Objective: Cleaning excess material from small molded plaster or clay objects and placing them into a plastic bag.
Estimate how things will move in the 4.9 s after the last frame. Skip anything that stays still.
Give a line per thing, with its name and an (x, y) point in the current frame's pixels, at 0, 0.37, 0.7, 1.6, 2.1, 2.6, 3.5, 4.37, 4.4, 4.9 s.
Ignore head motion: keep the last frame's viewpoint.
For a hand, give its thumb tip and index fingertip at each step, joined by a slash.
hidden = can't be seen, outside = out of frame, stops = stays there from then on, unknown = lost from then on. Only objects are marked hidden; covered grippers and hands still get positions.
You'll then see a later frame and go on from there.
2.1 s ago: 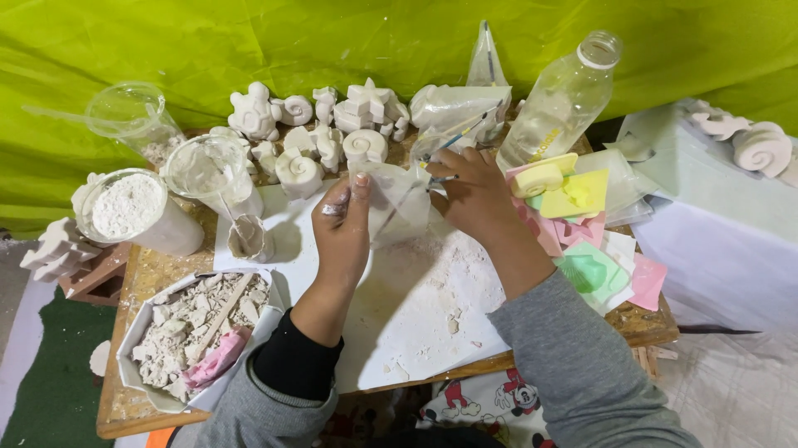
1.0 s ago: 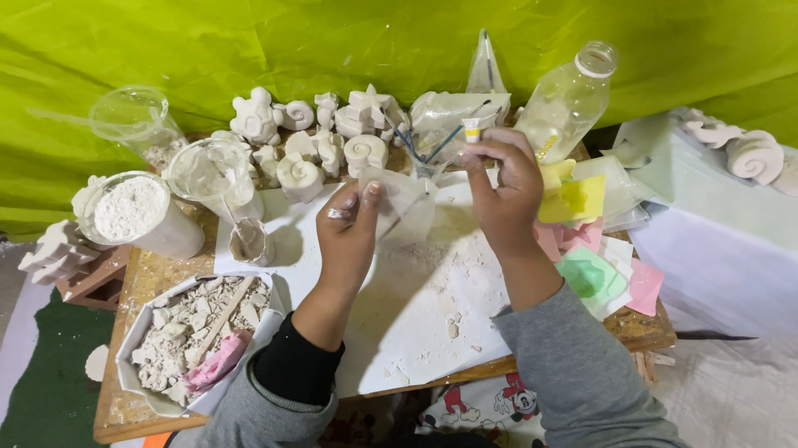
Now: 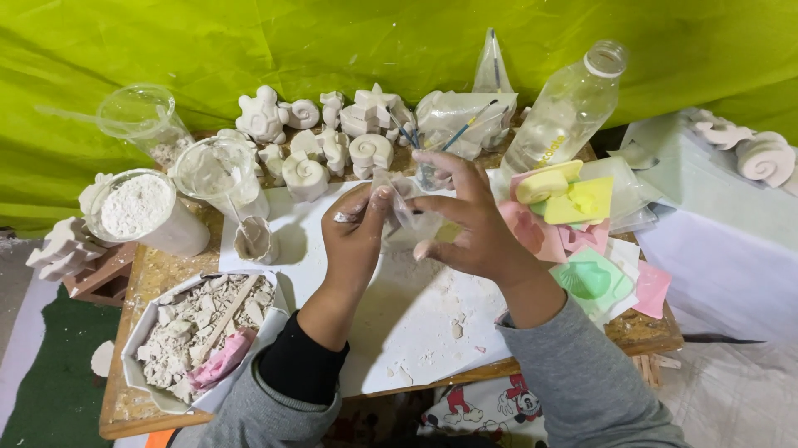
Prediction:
left hand: (387, 189)/(395, 194) (369, 190)/(383, 189) (375, 187)/(400, 179) (364, 196)/(393, 191) (397, 195)/(391, 196) (397, 203)/(401, 207) (395, 198)/(395, 199) (388, 194)/(378, 194) stops
right hand: (411, 256)/(404, 205) (417, 212)/(424, 201) (419, 220)/(435, 202) (442, 195)/(442, 180) (463, 186)/(452, 178) (409, 244)/(416, 218) (455, 187)/(482, 168) (445, 189)/(478, 181) (444, 189)/(477, 175) (456, 180)/(471, 177)

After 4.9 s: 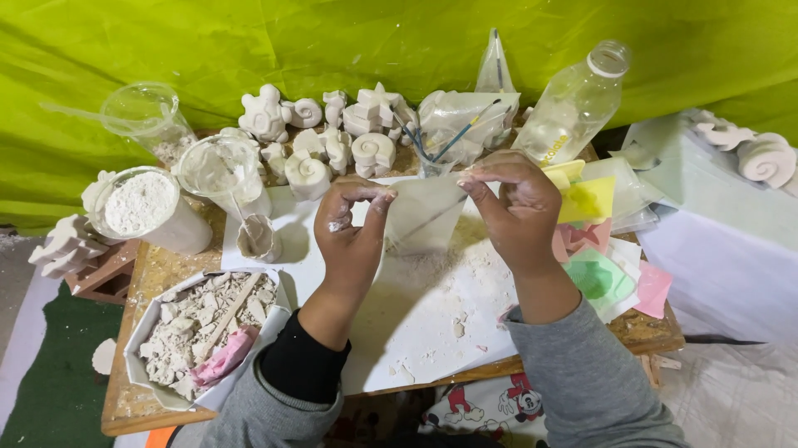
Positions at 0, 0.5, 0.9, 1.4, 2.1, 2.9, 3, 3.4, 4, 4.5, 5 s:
clear plastic bag with pink paintbrush and plaster shell: (424, 215) (429, 212) (420, 214) (419, 208) (416, 214) (413, 218) (412, 221) (419, 235) (427, 204) (430, 209) (470, 172)
left hand: (392, 191)/(382, 194) (389, 185)/(384, 187) (378, 185)/(375, 185) (381, 186)/(367, 162) (383, 181)/(381, 192) (396, 188)/(386, 220) (393, 186)/(386, 215) (415, 211)/(390, 178) (432, 225)/(420, 204) (434, 224)/(425, 210) (432, 210)/(414, 179)
right hand: (460, 179)/(474, 176) (481, 171)/(502, 141) (457, 179)/(485, 146) (454, 182)/(442, 168) (451, 182)/(438, 173) (428, 215)/(429, 196) (427, 221)/(428, 206) (420, 247)/(409, 234) (427, 202)/(427, 187) (426, 201)/(431, 189) (487, 153)/(489, 154)

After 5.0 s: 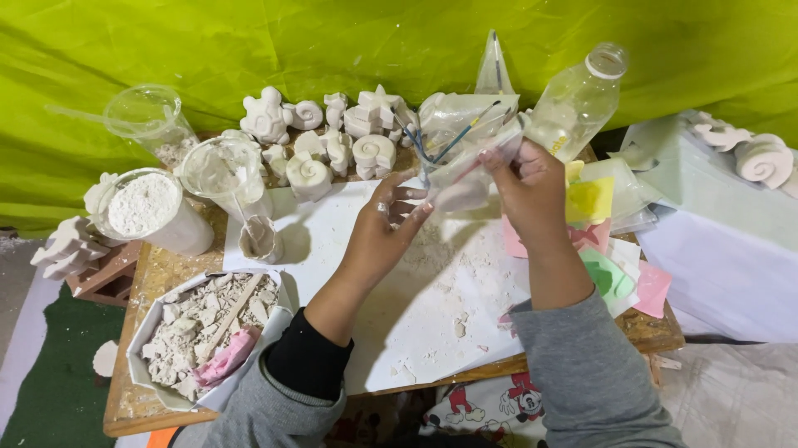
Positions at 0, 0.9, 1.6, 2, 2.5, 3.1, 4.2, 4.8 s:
clear plastic bag with pink paintbrush and plaster shell: (471, 172) (483, 144) (485, 143) (478, 128) stops
empty clear plastic bag: (618, 187) (618, 187) (618, 187) (618, 187) (618, 187) (618, 187) (637, 160) (672, 164)
left hand: (434, 209)/(416, 178) (426, 211)/(418, 191) (428, 211)/(417, 189) (429, 211)/(417, 189) (427, 211)/(415, 188) (424, 212)/(416, 190) (429, 214)/(418, 191) (444, 224)/(455, 224)
right hand: (488, 153)/(490, 154) (493, 143)/(533, 92) (482, 166)/(485, 144) (465, 185)/(470, 148) (473, 161)/(478, 138) (687, 162)/(714, 158) (689, 152)/(716, 145) (651, 183)/(702, 148)

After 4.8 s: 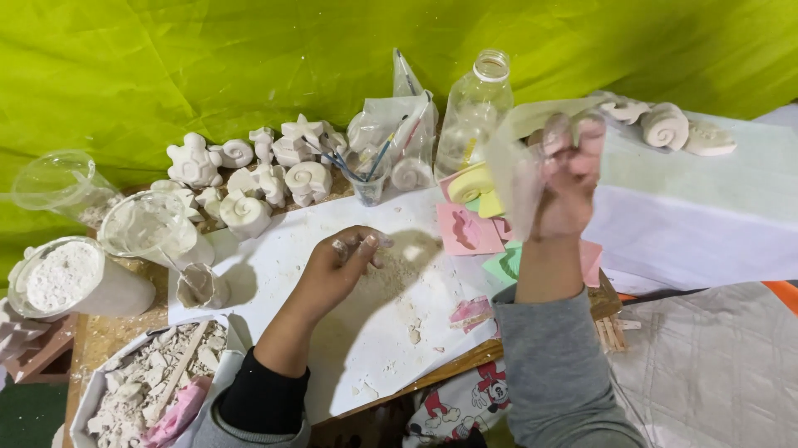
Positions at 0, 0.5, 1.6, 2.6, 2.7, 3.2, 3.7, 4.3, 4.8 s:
empty clear plastic bag: (539, 152) (388, 232) (335, 196) (354, 238) (357, 248) (355, 219) (352, 215) (358, 223) (383, 239)
white plaster seahorse: (271, 183) (271, 183) (271, 183) (271, 183) (271, 183) hidden hidden (377, 167) (390, 159)
left hand: (371, 238)/(385, 234) (327, 246)/(354, 207) (330, 214)/(328, 214) (321, 210)/(327, 209) (331, 213)/(337, 209) (323, 200)/(329, 194) (318, 200)/(326, 194) (309, 207)/(322, 198) (331, 213)/(329, 208)
right hand: (542, 168)/(574, 130) (366, 289)/(333, 293) (343, 268)/(340, 213) (342, 215)/(354, 185) (315, 214)/(322, 185) (247, 195)/(240, 172) (241, 179)/(233, 155) (390, 174)/(378, 162) (384, 170)/(401, 132)

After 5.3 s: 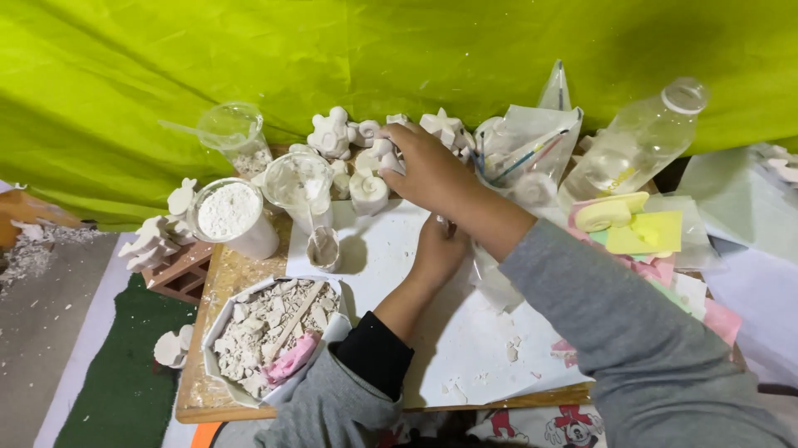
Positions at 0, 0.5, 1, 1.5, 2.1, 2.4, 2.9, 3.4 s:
empty clear plastic bag: (495, 276) (484, 287) (479, 287) (478, 290) (493, 260) (511, 254) (493, 236) (487, 254)
white plaster seahorse: (398, 121) (398, 121) hidden hidden (434, 186) (532, 174) (527, 191) (522, 198)
left hand: (465, 228)/(457, 196) (464, 218)/(458, 196) (462, 222)/(453, 200) (462, 222)/(449, 199) (477, 204)/(473, 193) (490, 227)/(474, 221) (489, 225)/(471, 199) (480, 216)/(481, 209)
right hand: (385, 171)/(380, 132) (379, 180)/(383, 164) (396, 132)/(394, 118) (396, 133)/(385, 126) (451, 183)/(450, 150) (556, 166)/(557, 155) (563, 176)/(552, 167) (545, 181)/(534, 170)

